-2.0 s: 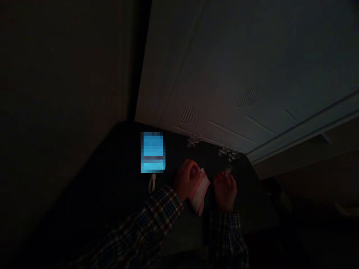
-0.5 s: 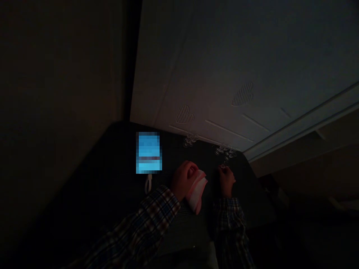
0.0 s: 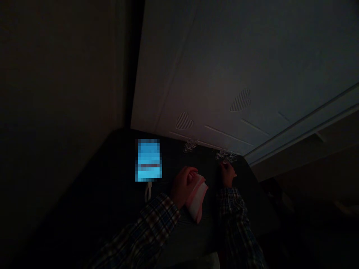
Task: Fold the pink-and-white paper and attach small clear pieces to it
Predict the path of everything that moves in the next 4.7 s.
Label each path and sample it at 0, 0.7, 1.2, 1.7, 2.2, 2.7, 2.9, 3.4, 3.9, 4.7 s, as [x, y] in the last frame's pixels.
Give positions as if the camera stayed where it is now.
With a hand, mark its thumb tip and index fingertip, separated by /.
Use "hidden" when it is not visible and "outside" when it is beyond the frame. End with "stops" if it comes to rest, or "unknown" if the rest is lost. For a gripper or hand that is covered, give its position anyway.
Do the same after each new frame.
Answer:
small clear piece: hidden hidden hidden [189, 149] [208, 162] [210, 170] [203, 175] [200, 179] stops
left hand: [196, 177]/[199, 171] [195, 176]/[195, 175] [187, 169]/[187, 166] [189, 175]/[193, 168] [199, 183]/[199, 174] [199, 184]/[199, 176] [199, 182]/[197, 178] [193, 169]/[192, 170] [195, 171]/[199, 174] [201, 181]/[202, 171]
right hand: [222, 164]/[222, 163] [222, 174]/[223, 173] [203, 161]/[198, 156] [196, 156]/[190, 150] [209, 169]/[204, 164] [210, 182]/[208, 180] [209, 183]/[209, 182] [206, 183]/[206, 181] stops

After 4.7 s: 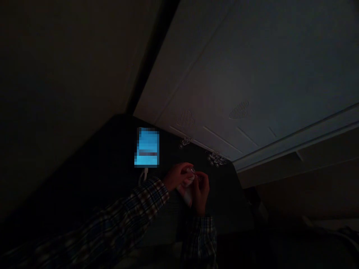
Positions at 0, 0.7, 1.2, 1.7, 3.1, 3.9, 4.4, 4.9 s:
left hand: [192, 175]/[194, 166] [188, 171]/[193, 164] [192, 172]/[191, 170] [188, 167]/[188, 167] [189, 176]/[194, 168] [184, 167]/[190, 166] [189, 167]/[190, 168] [190, 167]/[192, 166]

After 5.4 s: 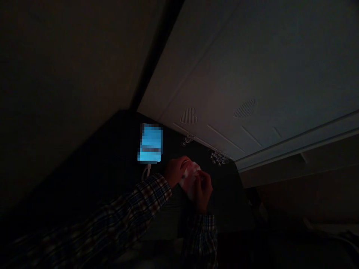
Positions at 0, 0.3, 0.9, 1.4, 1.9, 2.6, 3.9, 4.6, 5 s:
left hand: [190, 163]/[192, 164] [193, 165]/[194, 165] [193, 166]/[198, 165] [195, 174]/[200, 166] [196, 170]/[197, 165] [196, 174]/[197, 166] [197, 173]/[196, 164] [194, 168]/[195, 159] [193, 167]/[194, 160]
right hand: [199, 177]/[198, 173] [199, 178]/[198, 173] [201, 178]/[203, 172] [202, 179]/[203, 172] [201, 178]/[204, 170] [203, 178]/[202, 174] [193, 180]/[191, 179] [196, 178]/[196, 175] [197, 178]/[201, 173]

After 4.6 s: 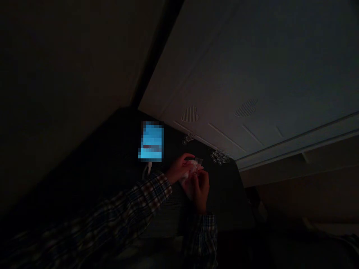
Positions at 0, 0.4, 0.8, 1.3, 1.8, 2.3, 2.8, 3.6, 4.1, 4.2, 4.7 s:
left hand: [195, 165]/[196, 157] [194, 165]/[195, 158] [197, 173]/[199, 161] [195, 171]/[196, 162] [198, 171]/[196, 163] [199, 173]/[197, 164] [199, 172]/[197, 164] [199, 171]/[197, 162] [196, 168]/[196, 160] [195, 166]/[194, 158] [193, 162]/[193, 157]

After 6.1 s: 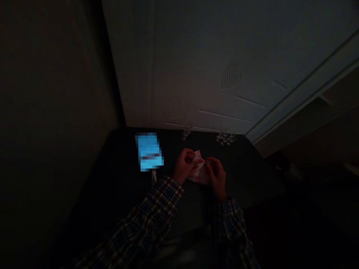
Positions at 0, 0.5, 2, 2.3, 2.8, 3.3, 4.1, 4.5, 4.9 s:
left hand: [201, 160]/[195, 154] [199, 159]/[195, 153] [192, 157]/[194, 154] [196, 158]/[197, 154] stops

